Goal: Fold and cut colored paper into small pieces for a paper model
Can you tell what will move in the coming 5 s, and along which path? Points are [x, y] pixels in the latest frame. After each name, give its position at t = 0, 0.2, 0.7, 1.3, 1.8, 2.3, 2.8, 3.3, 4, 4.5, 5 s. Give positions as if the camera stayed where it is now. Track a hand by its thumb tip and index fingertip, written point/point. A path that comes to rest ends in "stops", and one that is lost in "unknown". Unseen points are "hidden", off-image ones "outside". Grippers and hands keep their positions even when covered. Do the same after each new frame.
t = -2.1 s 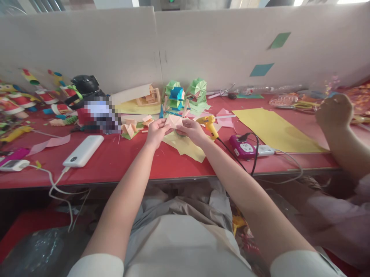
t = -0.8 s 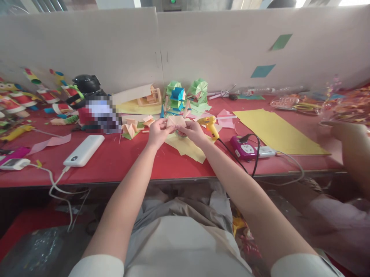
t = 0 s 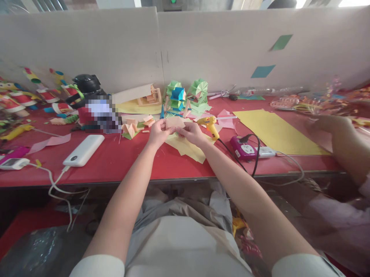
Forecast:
left hand: [179, 129]/[173, 123] [179, 128]/[173, 123] [179, 127]/[173, 125] [179, 127]/[175, 125] [177, 130]/[173, 120] [175, 130]/[175, 118] [176, 127]/[176, 122] [174, 122]/[175, 118] [175, 122]/[175, 122] stops
right hand: [175, 127]/[179, 133] [175, 128]/[180, 133] [173, 128]/[180, 133] [177, 124]/[183, 131] [178, 125]/[182, 127] stops

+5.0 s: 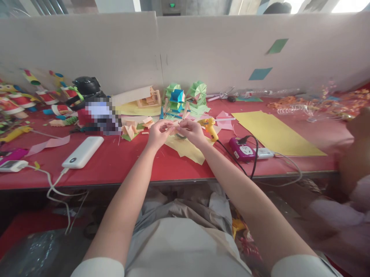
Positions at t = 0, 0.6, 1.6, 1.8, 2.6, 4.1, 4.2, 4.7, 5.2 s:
folded pale pink paper piece: [174, 128] [174, 127] [175, 141] [175, 141] [178, 140] [178, 133] [178, 133] [174, 131] [174, 129]
left hand: [175, 126]/[173, 125] [176, 125]/[172, 126] [176, 136]/[172, 133] [176, 136]/[172, 132] [176, 139]/[172, 135] [177, 131]/[171, 128] [176, 133]/[171, 126] [175, 128]/[171, 128] [175, 127]/[171, 127]
right hand: [176, 127]/[179, 128] [181, 127]/[180, 126] [176, 133]/[175, 135] [176, 132]/[175, 135] [176, 131]/[180, 137] [177, 126]/[180, 127] [176, 127]/[179, 128] [176, 128]/[176, 126] [176, 127]/[176, 123]

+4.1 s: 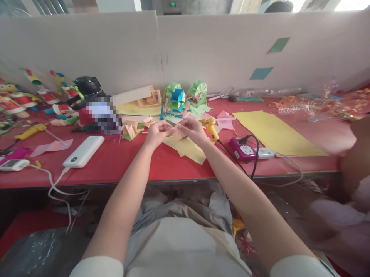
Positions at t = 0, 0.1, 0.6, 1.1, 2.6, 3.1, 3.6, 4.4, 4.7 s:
left hand: [177, 131]/[171, 127] [176, 132]/[171, 126] [175, 128]/[171, 128] [175, 127]/[171, 127] [179, 132]/[176, 131] [178, 132]/[178, 124] [178, 129]/[174, 130] [176, 133]/[174, 136] [177, 134]/[174, 135]
right hand: [177, 126]/[180, 126] [176, 127]/[180, 128] [176, 128]/[176, 126] [176, 126]/[176, 123] [175, 129]/[178, 130] [177, 127]/[179, 130] [177, 128]/[177, 130] stops

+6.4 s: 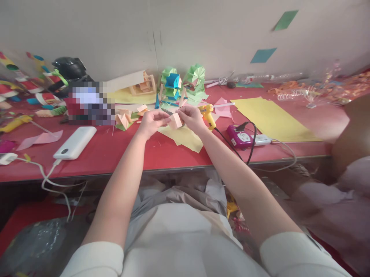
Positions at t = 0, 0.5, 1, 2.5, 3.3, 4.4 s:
folded pale pink paper piece: [175, 121] [168, 118] [170, 120] [142, 110] [138, 107] [138, 107]
pale yellow square paper sheet: [179, 135] [179, 135] [179, 135] [179, 135] [176, 131] [161, 101]
left hand: [173, 119]/[169, 117] [166, 115]/[163, 115] [172, 116]/[167, 117] [139, 98]/[140, 105] [163, 124]/[158, 115] [159, 105]/[157, 104]
right hand: [175, 110]/[177, 116] [172, 114]/[176, 114] [171, 117]/[175, 117] [172, 112]/[175, 119] [176, 124]/[175, 122] [172, 103]/[171, 108]

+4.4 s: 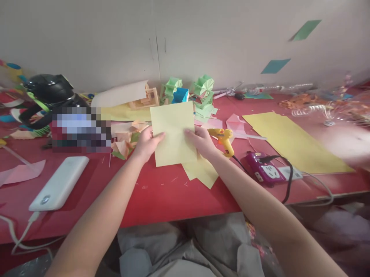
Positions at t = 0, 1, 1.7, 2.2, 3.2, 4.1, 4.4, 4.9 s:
pale yellow square paper sheet: [173, 134] [165, 145] [179, 131] [181, 141] [180, 147] stops
right hand: [184, 130]/[181, 132] [175, 146]/[165, 137] [186, 133]/[180, 134] [185, 131]/[186, 131] [186, 130]/[188, 130] [185, 132]/[185, 126] stops

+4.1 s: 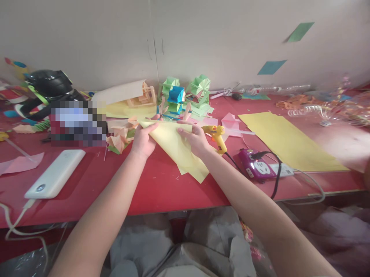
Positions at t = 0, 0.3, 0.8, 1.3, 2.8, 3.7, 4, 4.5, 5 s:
left hand: [160, 124]/[151, 121] [156, 120]/[149, 118] [146, 113]/[145, 118] [145, 113]/[143, 117] [162, 124]/[153, 119] [161, 121]/[154, 120] [158, 119]/[151, 118] [150, 118]/[144, 114] [150, 120]/[141, 117]

